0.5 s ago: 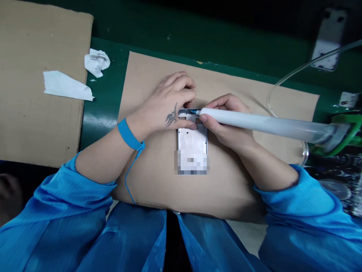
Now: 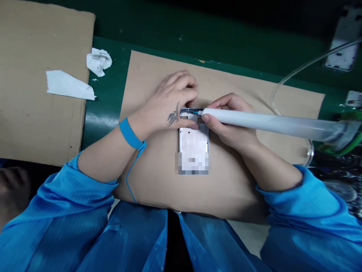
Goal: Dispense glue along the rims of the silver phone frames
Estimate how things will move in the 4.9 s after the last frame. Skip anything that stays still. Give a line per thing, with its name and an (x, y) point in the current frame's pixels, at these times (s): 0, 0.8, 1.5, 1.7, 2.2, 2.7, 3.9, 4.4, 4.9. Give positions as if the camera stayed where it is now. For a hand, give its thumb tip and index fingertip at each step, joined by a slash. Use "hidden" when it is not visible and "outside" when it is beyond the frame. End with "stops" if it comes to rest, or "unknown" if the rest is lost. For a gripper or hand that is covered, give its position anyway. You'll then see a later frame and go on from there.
white glue syringe with hose: (271, 125) (270, 123) (273, 122) (272, 121) (272, 120) (272, 119) (276, 120) (255, 116) (241, 113)
silver phone frame: (194, 140) (194, 140) (194, 140) (194, 140) (194, 140) (194, 140) (194, 140) (191, 130) (291, 15)
left hand: (197, 124)/(191, 112) (193, 126)/(189, 112) (196, 126)/(190, 113) (198, 126)/(191, 114) (195, 127)/(190, 113) (196, 126)/(191, 114) (194, 131)/(190, 112) (194, 123)/(190, 75) (171, 79)/(169, 58)
right hand: (196, 117)/(209, 112) (196, 118)/(210, 114) (198, 117)/(212, 113) (198, 116)/(213, 115) (203, 113)/(216, 114) (203, 111)/(216, 112) (206, 110)/(216, 111) unknown

